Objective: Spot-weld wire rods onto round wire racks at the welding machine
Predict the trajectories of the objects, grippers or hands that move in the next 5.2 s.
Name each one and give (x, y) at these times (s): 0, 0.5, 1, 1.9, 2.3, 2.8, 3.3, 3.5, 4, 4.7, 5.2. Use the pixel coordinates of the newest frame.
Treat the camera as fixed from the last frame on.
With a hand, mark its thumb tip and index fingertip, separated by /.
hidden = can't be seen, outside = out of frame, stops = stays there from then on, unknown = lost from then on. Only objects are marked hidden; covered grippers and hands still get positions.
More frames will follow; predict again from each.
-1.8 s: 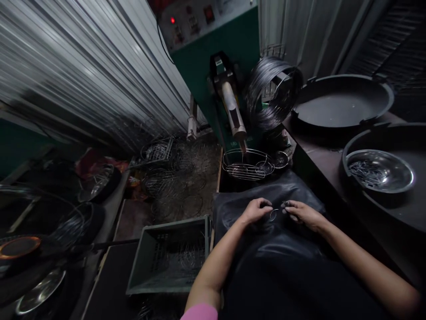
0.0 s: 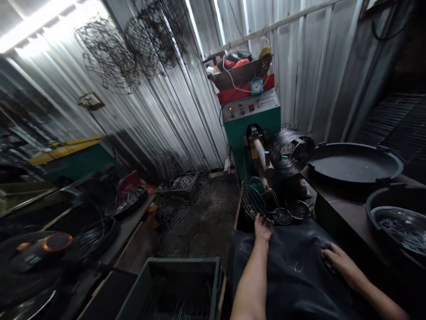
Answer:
round wire rack: (256, 201) (250, 216) (273, 200) (266, 207) (267, 203) (270, 207) (275, 211) (277, 208) (270, 202) (264, 186) (260, 185)
bunch of small bent wire pieces: (325, 250) (326, 250) (332, 252) (329, 247) (328, 247) (328, 246) (327, 245) (327, 242) (326, 239) (287, 197) (276, 197)
left hand: (258, 214)/(263, 217) (239, 229)/(238, 232) (256, 211)/(243, 203) (254, 216)/(243, 211) (256, 214)/(247, 212) (255, 217)/(247, 216) (258, 214)/(250, 216) (258, 210)/(249, 212) (253, 206)/(246, 209) (250, 189)/(246, 196) (247, 187)/(241, 193)
right hand: (320, 251)/(322, 250) (319, 246)/(324, 251) (332, 248)/(332, 245) (328, 246)/(329, 243) (328, 246)/(328, 242) (328, 244)/(327, 240) (327, 244)/(328, 241) (326, 241)/(326, 239) (322, 234)/(322, 238) (288, 195)/(284, 196) (276, 197)/(272, 199)

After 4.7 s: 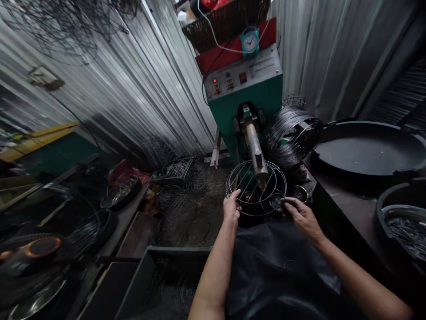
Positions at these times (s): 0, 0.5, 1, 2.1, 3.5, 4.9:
bunch of small bent wire pieces: (283, 203) (270, 200) (269, 197) (280, 197) (270, 202) (267, 194)
right hand: (285, 202)/(280, 200) (270, 201)/(266, 200) (268, 197)/(266, 198) (280, 195)/(277, 193) (268, 202)/(266, 202) (266, 194)/(264, 195)

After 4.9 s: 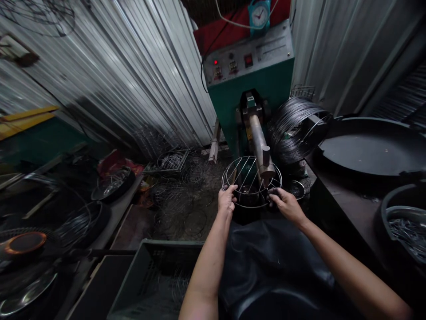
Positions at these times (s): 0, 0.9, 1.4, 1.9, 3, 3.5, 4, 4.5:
bunch of small bent wire pieces: (270, 193) (310, 228) (313, 234) (270, 204) (270, 194) (271, 192) (287, 200) (290, 209)
left hand: (238, 184)/(229, 187) (228, 183)/(224, 190) (227, 189)/(223, 192) (231, 188)/(224, 191) unknown
right hand: (269, 193)/(267, 194) (309, 228)/(305, 223) (310, 232)/(310, 230) (267, 204)/(265, 205) (270, 196)/(269, 197) (270, 195)/(268, 196) (287, 203)/(284, 201) (287, 209)/(290, 209)

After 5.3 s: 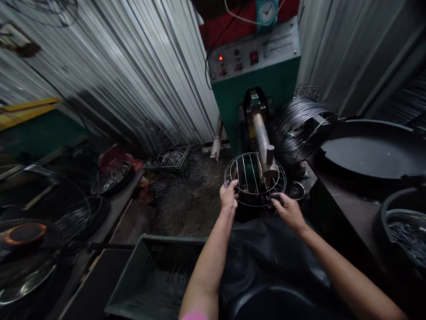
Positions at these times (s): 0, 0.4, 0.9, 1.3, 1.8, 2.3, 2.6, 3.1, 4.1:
bunch of small bent wire pieces: (272, 197) (272, 196) (271, 193) (272, 193) (303, 217) (309, 228) (309, 228) (306, 229) (272, 199)
left hand: (237, 179)/(231, 183) (237, 180)/(231, 183) (237, 178)/(232, 185) (237, 179)/(232, 187) (228, 178)/(228, 185) (234, 185)/(228, 189) (234, 190)/(227, 193) (240, 187)/(232, 189) (243, 185)/(234, 185)
right hand: (271, 198)/(269, 197) (271, 198)/(269, 197) (270, 194)/(269, 194) (271, 194)/(270, 194) (299, 215)/(296, 212) (307, 228)/(303, 222) (308, 229)/(301, 223) (302, 226)/(307, 230) (272, 199)/(269, 199)

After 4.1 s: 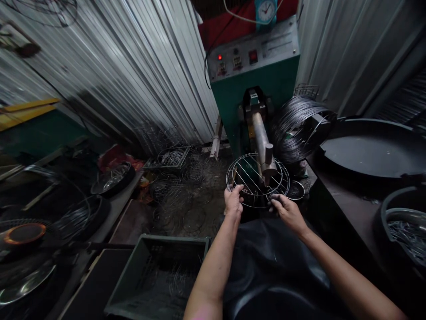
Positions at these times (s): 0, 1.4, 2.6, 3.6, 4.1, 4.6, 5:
bunch of small bent wire pieces: (272, 198) (303, 226) (270, 195) (269, 191) hidden hidden hidden
small wire loop: (276, 258) (276, 258) hidden hidden hidden (273, 250) (283, 244)
left hand: (243, 184)/(234, 184) (241, 178)/(235, 183) (244, 181)/(234, 182) (244, 178)/(238, 182) (234, 174)/(236, 183) (237, 169)/(234, 172) (238, 170)/(235, 173)
right hand: (271, 198)/(268, 198) (301, 223)/(298, 220) (270, 195)/(267, 195) (269, 190)/(267, 192) (285, 215)/(282, 212) (279, 254)/(275, 256) (287, 252)/(285, 255)

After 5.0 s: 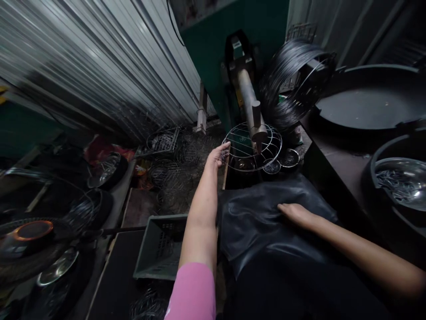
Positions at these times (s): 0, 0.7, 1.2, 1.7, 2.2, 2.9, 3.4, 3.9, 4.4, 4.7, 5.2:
small wire loop: (279, 206) (299, 187) (267, 170) (264, 164) (261, 158) (260, 164) (261, 161) (261, 157) hidden hidden hidden
left hand: (230, 142)/(227, 146) (228, 152)/(223, 158) (241, 154)/(231, 157) (238, 153)/(231, 157) (237, 150)/(231, 156) (238, 151)/(231, 157) (240, 152)/(232, 158) (239, 151)/(234, 159) (240, 151)/(235, 160) (241, 152)/(234, 162) (237, 153)/(237, 161)
right hand: (283, 211)/(281, 214) (297, 187)/(293, 188) (267, 170)/(265, 168) (265, 165)/(263, 165) (261, 158)/(260, 159) (259, 166)/(255, 165) (260, 162)/(258, 161) (261, 158)/(258, 159) (267, 162)/(264, 158) (292, 192)/(289, 186) (292, 225)/(285, 221)

